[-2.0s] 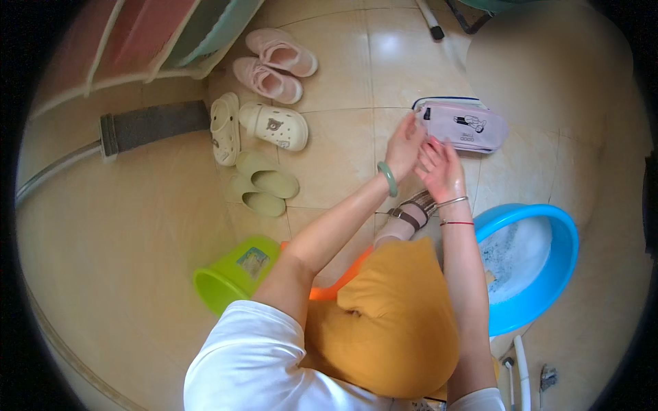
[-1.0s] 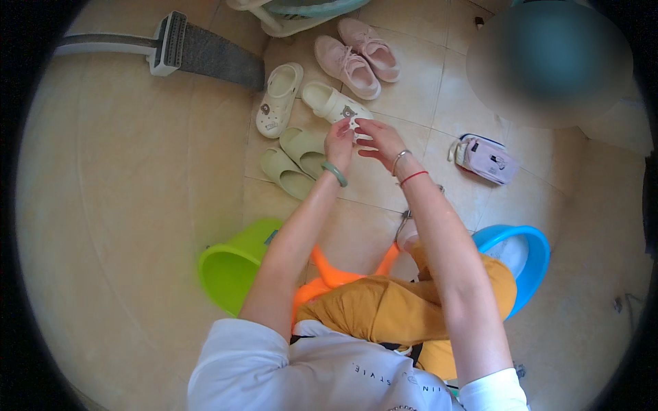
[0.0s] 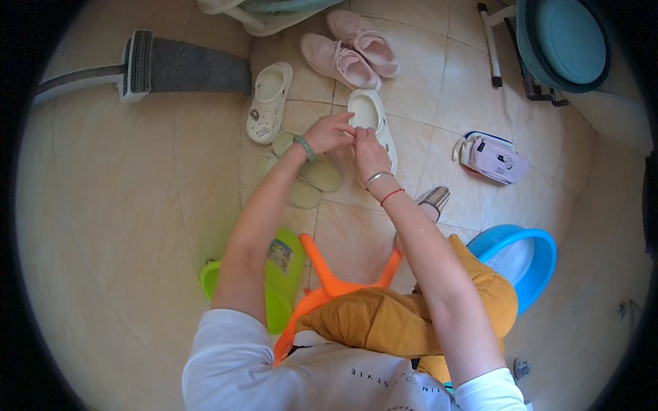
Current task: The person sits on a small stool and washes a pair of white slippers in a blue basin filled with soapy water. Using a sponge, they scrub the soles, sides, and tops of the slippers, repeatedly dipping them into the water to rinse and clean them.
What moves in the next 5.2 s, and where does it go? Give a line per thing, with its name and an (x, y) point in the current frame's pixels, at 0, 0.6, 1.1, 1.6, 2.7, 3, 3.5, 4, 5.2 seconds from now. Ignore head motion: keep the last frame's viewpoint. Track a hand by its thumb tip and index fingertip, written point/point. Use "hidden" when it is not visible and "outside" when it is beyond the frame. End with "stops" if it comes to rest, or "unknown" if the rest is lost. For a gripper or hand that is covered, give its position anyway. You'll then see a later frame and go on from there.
white clog with bear charm: (268, 103) (285, 103) (515, 166) (513, 260) (514, 252) (514, 252) (514, 252) (514, 252) (505, 230)
white clog with bear charm: (372, 128) (382, 153) (497, 199) (506, 274) stops
pale green slide slipper: (311, 164) (311, 164) (311, 164) (311, 164) (311, 164) (311, 164) (362, 142) (566, 214) (514, 295)
pale green slide slipper: (291, 185) (291, 185) (291, 185) (291, 185) (291, 185) (291, 185) (289, 178) (489, 169) (518, 305)
left hand: (351, 142)/(355, 134) (287, 128)/(287, 122) (496, 173)/(497, 166) (517, 263)/(517, 261) (390, 156)/(392, 146) (313, 166)/(310, 158) (273, 167)/(277, 171) (457, 165)/(452, 159) (498, 271)/(506, 260)
right hand: (355, 145)/(356, 135) (380, 157)/(381, 152) (513, 186)/(509, 183) (510, 273)/(508, 272) (391, 151)/(388, 154) (375, 155)/(387, 142) (372, 150)/(380, 145) (565, 199)/(562, 195) (493, 274)/(503, 272)

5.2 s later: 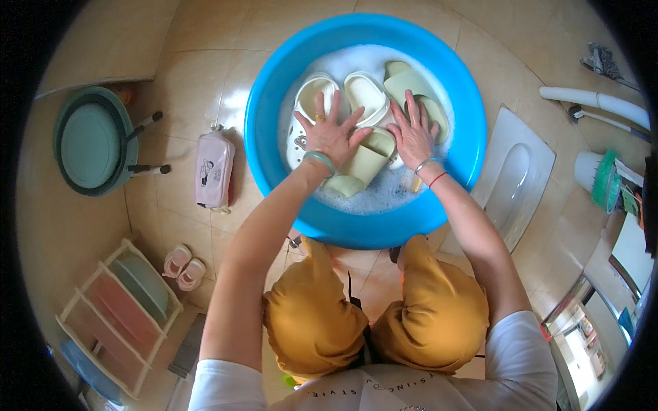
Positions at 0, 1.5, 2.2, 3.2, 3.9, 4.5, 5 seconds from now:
white clog with bear charm: (311, 118) (318, 131) (330, 138) (370, 124) (343, 132) (330, 143) (371, 136)
pale green slide slipper: (415, 98) (425, 111) stops
wooden scrub brush with red bristles: (415, 182) (425, 151) (414, 124) (408, 117) (370, 81) (371, 83) (398, 90)
left hand: (369, 132)/(361, 108) (368, 143)/(361, 125) (326, 132)/(322, 96) (366, 178)/(375, 176) (323, 111)/(338, 107) (323, 112)/(343, 115) (358, 105)/(386, 100)
right hand: (390, 125)/(391, 102) (418, 164)/(431, 126) (406, 135)/(414, 100) (398, 114)/(396, 103) (365, 91)/(370, 66) (364, 91)/(365, 69) (387, 102)/(394, 84)

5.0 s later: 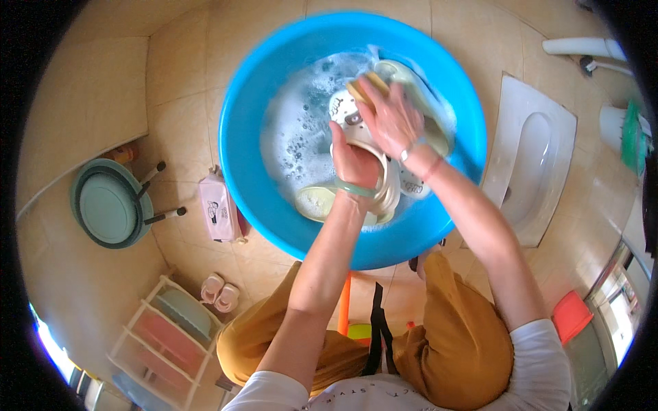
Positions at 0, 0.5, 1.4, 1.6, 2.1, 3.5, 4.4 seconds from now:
white clog with bear charm: (360, 144) (356, 146) (358, 141) (352, 143) (351, 146) (328, 147) (345, 164)
wooden scrub brush with red bristles: (369, 90) (363, 94) (360, 80) (373, 151) (366, 158) (330, 98) (355, 134)
left hand: (330, 120)/(362, 102) (318, 130)/(353, 107) (332, 122)/(358, 101) (317, 134)/(345, 112) (312, 140)/(339, 117) (282, 141)/(326, 110) (382, 147)/(363, 129)
right hand: (361, 107)/(365, 84) (357, 112)/(358, 87) (356, 97)/(356, 72) (371, 170)/(366, 136) (363, 179)/(356, 146) (330, 119)/(322, 95) (354, 156)/(342, 130)

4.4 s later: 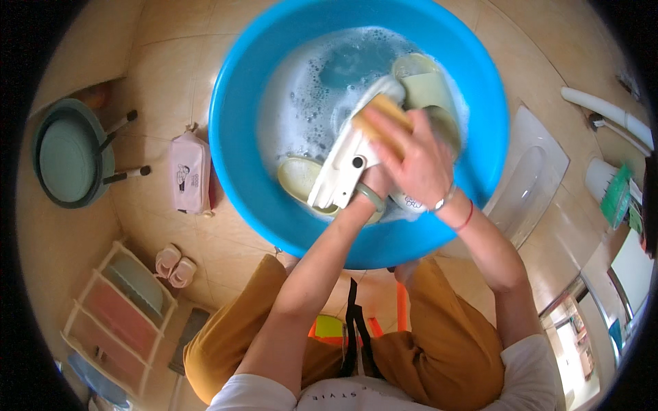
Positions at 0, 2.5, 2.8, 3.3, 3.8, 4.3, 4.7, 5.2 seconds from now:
white clog with bear charm: (350, 149) (339, 151) (326, 155) (320, 151) (327, 149) (335, 148) (329, 156) (320, 150)
wooden scrub brush with red bristles: (382, 121) (349, 113) (360, 71) (345, 99) (355, 92) (368, 75) (354, 104) (338, 94)
left hand: (395, 141)/(379, 117) (377, 155)/(374, 134) (366, 154)/(358, 139) (369, 145)/(357, 127) (361, 146)/(345, 127) (373, 144)/(360, 125) (370, 150)/(362, 134) (347, 144)/(347, 134)
right hand: (375, 145)/(369, 113) (348, 136)/(335, 108) (356, 79)/(344, 65) (345, 119)/(338, 97) (341, 119)/(337, 93) (354, 97)/(351, 73) (343, 131)/(336, 103) (323, 120)/(321, 93)

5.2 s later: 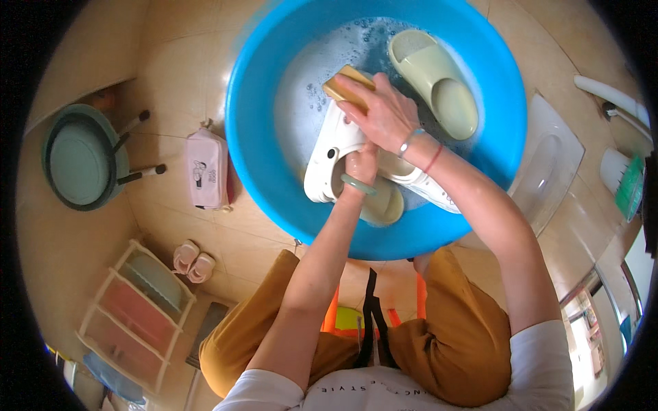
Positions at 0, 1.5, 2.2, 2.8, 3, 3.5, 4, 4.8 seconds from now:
white clog with bear charm: (335, 144) (314, 126) (357, 128) (376, 132) (356, 123) (344, 144) (366, 139) (373, 142)
wooden scrub brush with red bristles: (351, 87) (372, 54) (371, 84) (354, 48) (364, 133) (372, 67) (359, 129) (365, 95)
left hand: (362, 137)/(361, 127) (355, 127)/(347, 106) (340, 96)/(329, 90) (346, 89)/(358, 98) (327, 97)/(348, 105) (310, 108)/(343, 101) (338, 106)/(364, 105) (341, 114)/(353, 111)
right hand: (337, 113)/(334, 87) (373, 62)/(371, 43) (374, 95)/(375, 71) (347, 65)/(349, 46) (360, 151)/(352, 118) (365, 70)/(372, 48) (359, 142)/(349, 112) (360, 118)/(357, 91)

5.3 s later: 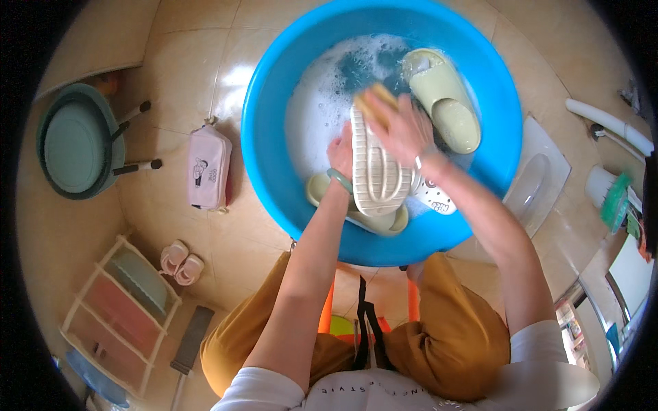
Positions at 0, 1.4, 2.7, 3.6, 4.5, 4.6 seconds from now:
white clog with bear charm: (379, 154) (375, 157) (416, 140) (397, 184) (342, 165) (345, 166)
wooden scrub brush with red bristles: (376, 105) (368, 119) (467, 84) (469, 175) (406, 160) (408, 162)
left hand: (356, 127)/(362, 122) (346, 113)/(357, 115) (438, 124)/(421, 83) (402, 236)/(445, 248) (346, 195)/(313, 154) (329, 165)/(274, 138)
right hand: (372, 127)/(369, 103) (366, 140)/(364, 113) (452, 100)/(470, 56) (467, 193)/(466, 148) (402, 174)/(403, 151) (402, 176)/(405, 146)

